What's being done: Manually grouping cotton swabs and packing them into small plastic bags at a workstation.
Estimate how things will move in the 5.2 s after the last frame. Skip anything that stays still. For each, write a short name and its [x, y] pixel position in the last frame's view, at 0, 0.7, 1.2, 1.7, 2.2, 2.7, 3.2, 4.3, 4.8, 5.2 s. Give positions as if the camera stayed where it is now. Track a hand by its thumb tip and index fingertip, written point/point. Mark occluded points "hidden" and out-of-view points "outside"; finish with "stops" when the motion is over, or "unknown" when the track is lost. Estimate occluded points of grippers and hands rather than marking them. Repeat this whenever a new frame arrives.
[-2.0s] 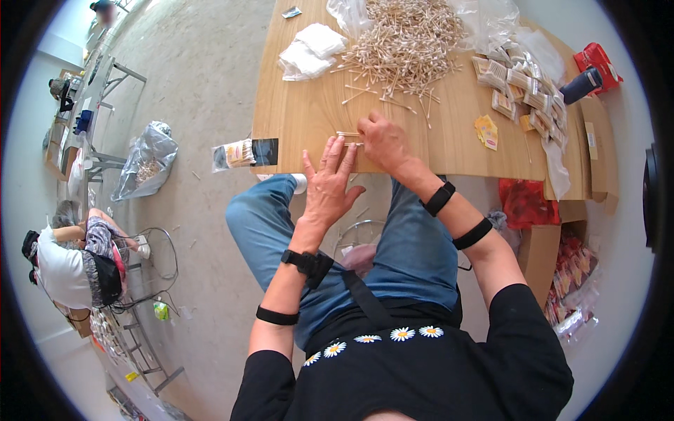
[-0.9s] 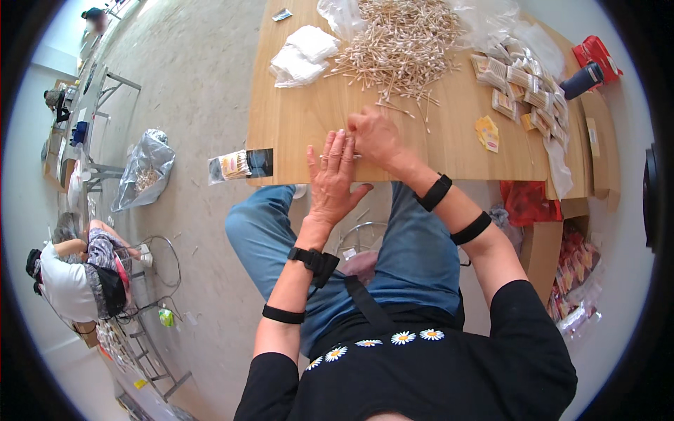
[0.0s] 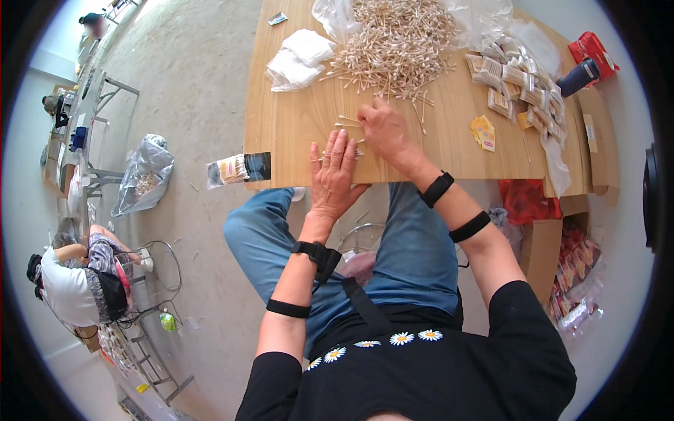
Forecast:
right hand: [365, 118]/[365, 119] [410, 134]/[409, 133] [397, 125]/[399, 124] [404, 140]/[408, 134] [398, 125]/[400, 121] [375, 100]/[382, 98] [388, 116]/[389, 117] [384, 90]/[387, 90] [365, 115]/[367, 113] [361, 132]/[359, 129]

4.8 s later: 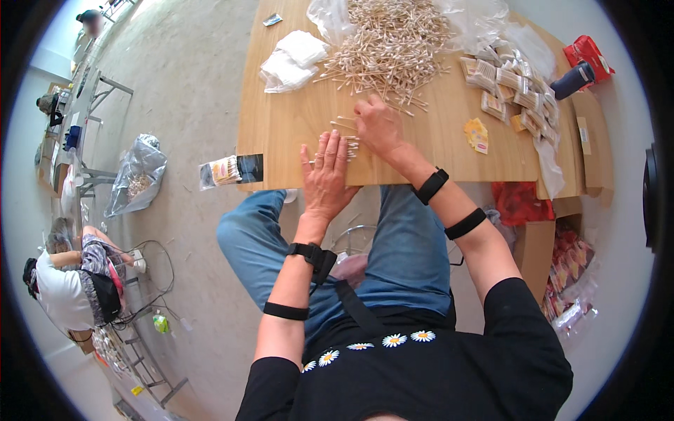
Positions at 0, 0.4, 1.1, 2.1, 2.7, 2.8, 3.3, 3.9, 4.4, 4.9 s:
left hand: [361, 183]/[344, 139] [362, 184]/[345, 137] [361, 185]/[346, 135] [355, 186]/[345, 140] [345, 178]/[335, 127] [344, 176]/[335, 128] [330, 185]/[310, 137] [328, 180]/[315, 131] [308, 213]/[281, 168] [285, 288]/[263, 266]
right hand: [358, 116]/[360, 115] [354, 134]/[351, 131] [354, 122]/[353, 118] [361, 188]/[357, 133] [345, 181]/[345, 126] [345, 180]/[347, 126] [343, 185]/[345, 134] [339, 184]/[336, 136] [344, 187]/[355, 134] [441, 219]/[461, 224]

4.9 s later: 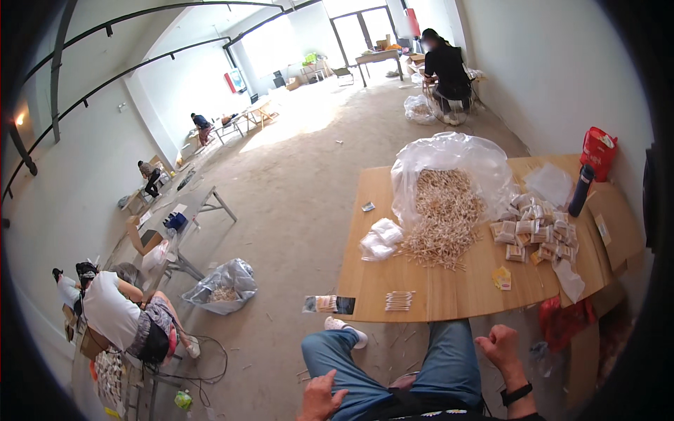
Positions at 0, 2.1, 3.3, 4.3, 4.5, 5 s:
left hand: [346, 391]/[334, 371] outside [351, 382]/[346, 378] [400, 331]/[385, 291] [401, 330]/[388, 291] [389, 333]/[383, 298]

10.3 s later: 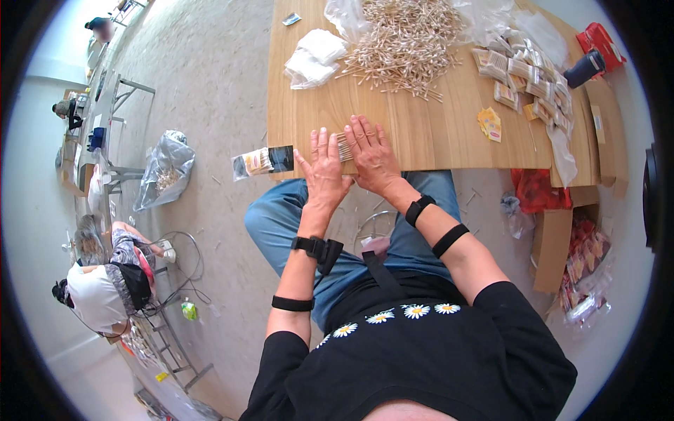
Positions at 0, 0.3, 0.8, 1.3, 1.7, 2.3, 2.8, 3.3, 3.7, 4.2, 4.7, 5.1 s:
row of cotton swabs: [345, 146] [345, 149] [340, 152] [342, 151] [351, 147] [347, 150] [352, 148] [352, 151] [353, 151] [316, 153] [283, 156] [285, 156]
small clear plastic bag with yellow label: [253, 162] [253, 162] [253, 162] [253, 162] [253, 162] [253, 162] [253, 162] [253, 164] [268, 164] [263, 164] [254, 165] [254, 165]
left hand: [350, 179]/[333, 134] [352, 181]/[336, 135] [348, 180]/[322, 140] [344, 173]/[331, 136] [346, 178]/[333, 137] [347, 170]/[335, 135] [318, 183]/[295, 168] [255, 156]/[267, 157] [260, 156]/[273, 152] [261, 153]/[271, 154] [256, 154]/[265, 153] [258, 154]/[265, 153]

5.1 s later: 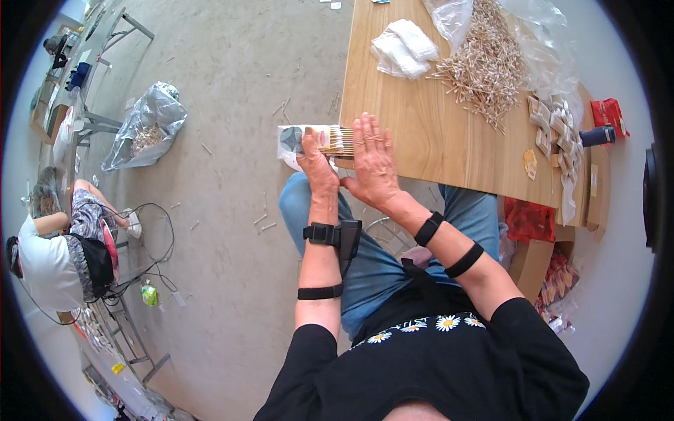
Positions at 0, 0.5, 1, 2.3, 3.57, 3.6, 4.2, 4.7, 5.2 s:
small clear plastic bag with yellow label: [306, 141] [309, 140] [310, 139] [313, 140] [304, 139] [304, 140] [266, 152] [260, 214] [345, 278]
left hand: [306, 129]/[311, 129] [310, 128]/[314, 129] [309, 128]/[316, 128] [286, 129]/[301, 130] [315, 128]/[314, 128] [315, 128]/[314, 128] [268, 136]/[275, 133] [249, 184]/[265, 173] [322, 222]/[332, 203]
right hand: [346, 173]/[362, 122] [342, 173]/[370, 125] [340, 166]/[356, 122] [335, 175]/[347, 120] [330, 161]/[329, 125] [329, 161]/[328, 125] [296, 164]/[279, 135] [295, 192]/[297, 182] [376, 228]/[381, 223]

